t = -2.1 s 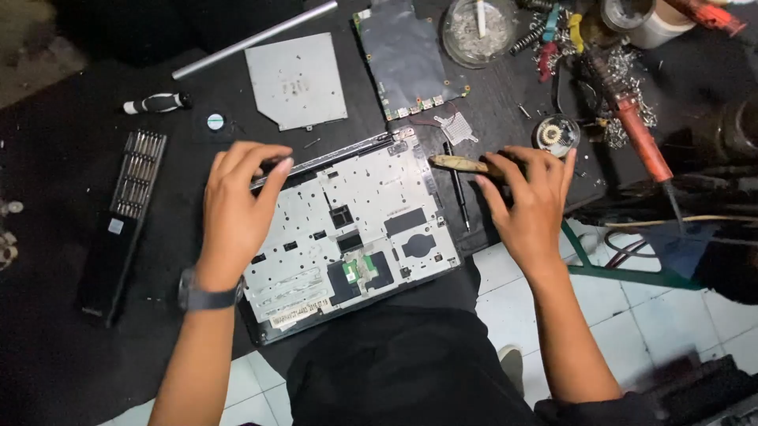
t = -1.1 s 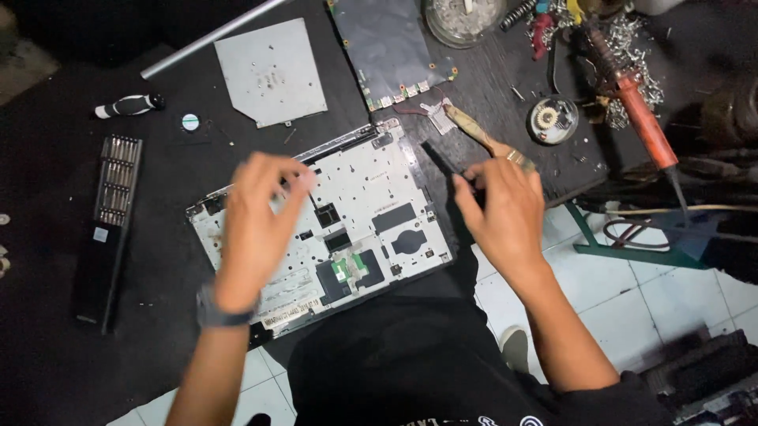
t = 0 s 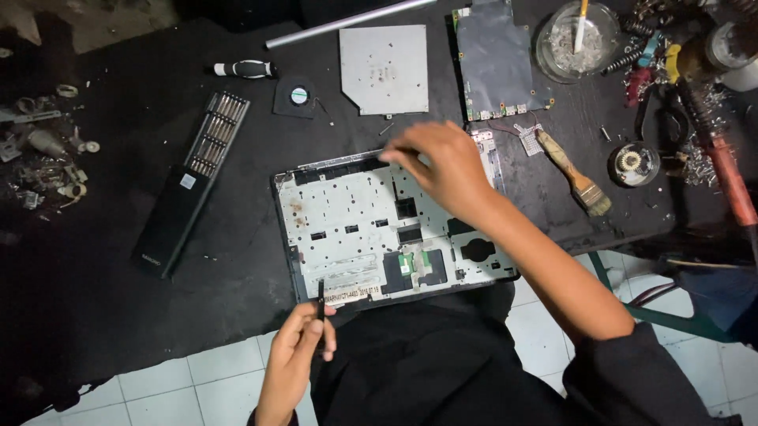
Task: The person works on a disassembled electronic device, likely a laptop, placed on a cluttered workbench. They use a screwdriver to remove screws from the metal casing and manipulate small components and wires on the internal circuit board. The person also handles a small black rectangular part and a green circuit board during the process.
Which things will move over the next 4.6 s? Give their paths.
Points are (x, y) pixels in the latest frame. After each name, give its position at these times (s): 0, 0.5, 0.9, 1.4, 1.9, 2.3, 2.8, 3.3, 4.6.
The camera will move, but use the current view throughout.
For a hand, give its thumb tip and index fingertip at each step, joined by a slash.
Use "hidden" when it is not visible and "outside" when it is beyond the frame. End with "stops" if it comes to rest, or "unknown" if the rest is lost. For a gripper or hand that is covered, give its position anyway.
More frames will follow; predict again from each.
slim black precision screwdriver: (320, 322) (343, 327) (346, 316) (390, 307) (372, 296) (367, 144) (375, 126) (404, 241) (403, 266)
left hand: (318, 318)/(334, 315) (342, 325)/(354, 330) (346, 324)/(363, 325) (389, 312)/(400, 303) (376, 304)/(383, 305) (386, 150)/(369, 140) (386, 133)/(374, 132) (427, 250)/(429, 246) (406, 271)/(422, 273)
right hand: (381, 159)/(389, 155) (383, 44)/(394, 45) (378, 66)/(384, 71) (438, 277)/(434, 272) (445, 266)/(444, 243) (448, 250)/(443, 236) (454, 245)/(447, 243) (447, 243)/(454, 238) (441, 244)/(448, 245)

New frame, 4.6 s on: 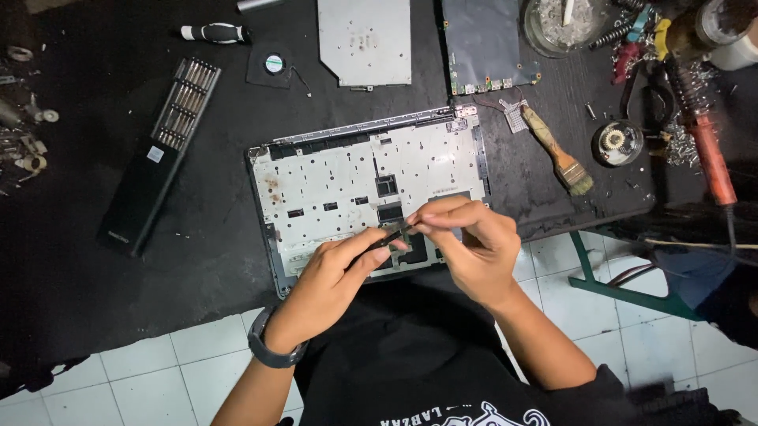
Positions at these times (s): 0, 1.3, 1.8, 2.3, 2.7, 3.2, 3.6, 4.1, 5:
slim black precision screwdriver: (379, 244) (377, 258) (378, 257) (398, 252) (525, 173) (547, 81) (522, 84) (505, 98) (503, 98)
left hand: (380, 248)/(398, 250) (376, 271)/(385, 251) (375, 266)/(381, 249) (397, 233)/(398, 237) (407, 252)/(424, 233) (362, 224)/(357, 182) stops
right hand: (417, 220)/(423, 221) (424, 257)/(445, 233) (425, 252)/(418, 241) (401, 272)/(403, 272) (532, 170)/(521, 183) (540, 86)/(590, 61) (520, 92)/(564, 67) (493, 112)/(535, 90) (484, 107)/(535, 87)

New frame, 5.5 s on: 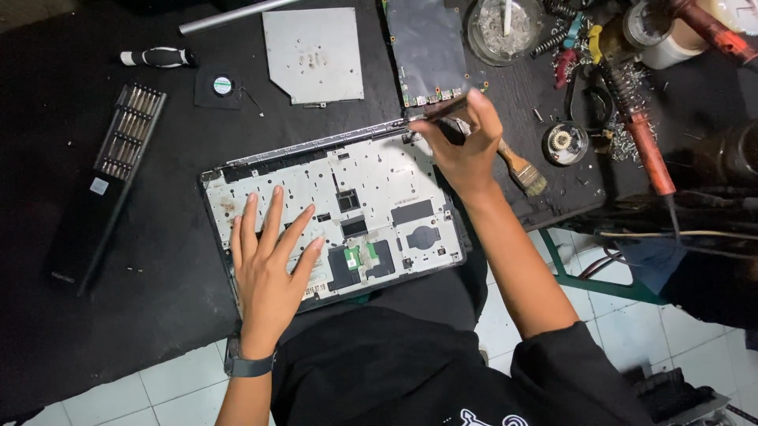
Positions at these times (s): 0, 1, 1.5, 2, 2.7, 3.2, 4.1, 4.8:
slim black precision screwdriver: (445, 109) (444, 105) (435, 110) (450, 103) (446, 125) (440, 123) (445, 115) (422, 220)
left hand: (321, 241)/(313, 210) (323, 240)/(315, 209) (324, 240)/(316, 209) (319, 184)/(319, 160) (357, 65)/(352, 67) (378, 76)/(376, 82) (320, 209)/(337, 214) (330, 210)/(347, 210)
right hand: (418, 119)/(475, 89) (432, 110)/(464, 81) (432, 116)/(450, 90) (434, 111)/(468, 78) (434, 122)/(451, 109) (438, 127)/(449, 108) (440, 118)/(474, 94) (397, 212)/(456, 205)

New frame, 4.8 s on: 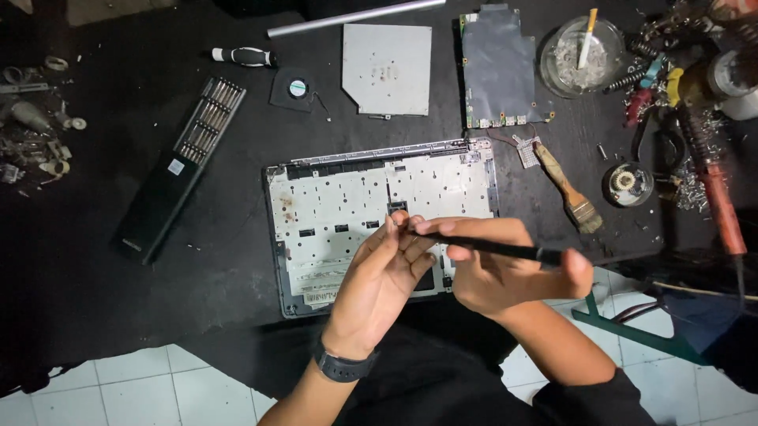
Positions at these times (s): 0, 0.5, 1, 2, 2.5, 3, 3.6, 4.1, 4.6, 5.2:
slim black precision screwdriver: (491, 246) (460, 232) (431, 215) (310, 108) (306, 126) (306, 123) (306, 122) (308, 118) (433, 206) (459, 278)
left hand: (389, 220)/(405, 221) (376, 222)/(391, 224) (338, 214)/(368, 204) (253, 214)/(243, 199) (252, 210)/(254, 204) (257, 211)/(258, 206) (249, 214)/(247, 210) (288, 237)/(292, 232) (332, 260)/(323, 249) (347, 268)/(334, 256)
right hand: (462, 233)/(534, 239) (424, 226)/(500, 224) (402, 233)/(406, 183) (299, 130)/(314, 74) (305, 141)/(307, 95) (304, 139)/(306, 93) (304, 139)/(308, 92) (304, 137)/(312, 86) (382, 226)/(380, 209) (416, 280)/(397, 263)

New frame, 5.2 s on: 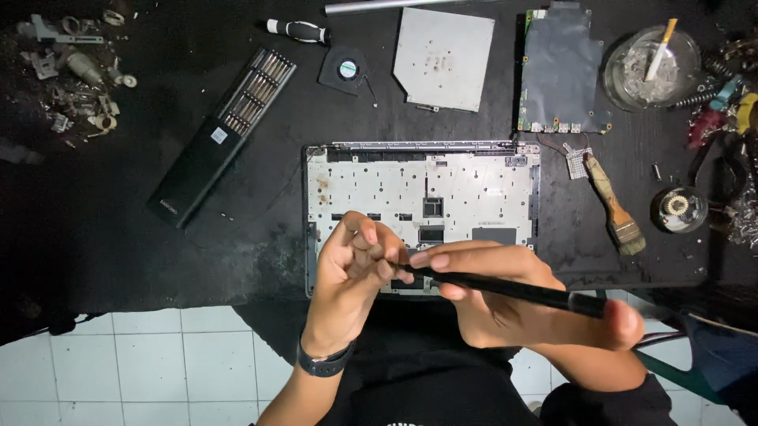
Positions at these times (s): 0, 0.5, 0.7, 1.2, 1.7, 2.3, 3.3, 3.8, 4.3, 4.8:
slim black precision screwdriver: (509, 289) (499, 268) (516, 246) (475, 209) (376, 119) (320, 120) (312, 142) hidden hidden hidden
left hand: (389, 262)/(375, 247) (393, 252)/(374, 227) (349, 220)/(344, 198) (313, 165)/(311, 164) (354, 218)/(356, 180) (361, 207)/(354, 192) (362, 208)/(357, 200) (362, 206)/(358, 196) (361, 208)/(358, 204) (363, 207)/(359, 196)
right hand: (464, 285)/(442, 264) (431, 258)/(433, 248) (458, 242)/(461, 225) (433, 206)/(538, 199) (352, 138)/(408, 78) (324, 138)/(324, 92) (309, 146)/(291, 116) (307, 148)/(286, 121) (306, 153)/(278, 138) (315, 155)/(286, 132)

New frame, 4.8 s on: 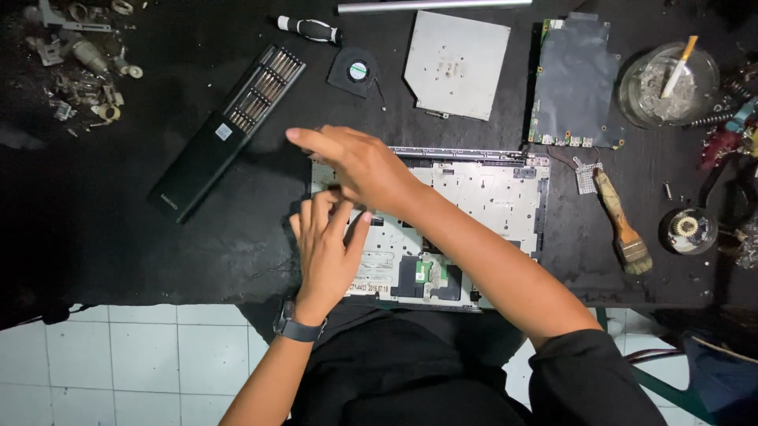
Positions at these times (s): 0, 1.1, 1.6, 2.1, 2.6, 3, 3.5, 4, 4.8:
slim black precision screwdriver: hidden (405, 48) (668, 155) (675, 103) (687, 89) (708, 99) (540, 243) (554, 251) (589, 207)
green laptop motherboard with black film backing: (574, 83) (574, 83) (574, 83) (574, 83) (584, 86) (579, 84) (484, 211) (491, 208) (493, 201)
left hand: (367, 212)/(364, 200) (365, 219)/(341, 175) (374, 224)/(381, 209) (373, 226)/(378, 214) (373, 226)/(380, 215) (373, 227)/(377, 213) (362, 215)/(366, 198) (439, 255)/(445, 217) (462, 265)/(466, 219)
right hand: (321, 157)/(293, 133) (372, 73)/(443, 10) (624, 176)/(610, 162) (598, 122)/(635, 114) (583, 118)/(637, 111) (625, 135)/(631, 129) (516, 242)/(526, 243) (534, 249)/(557, 229) (538, 228)/(562, 219)

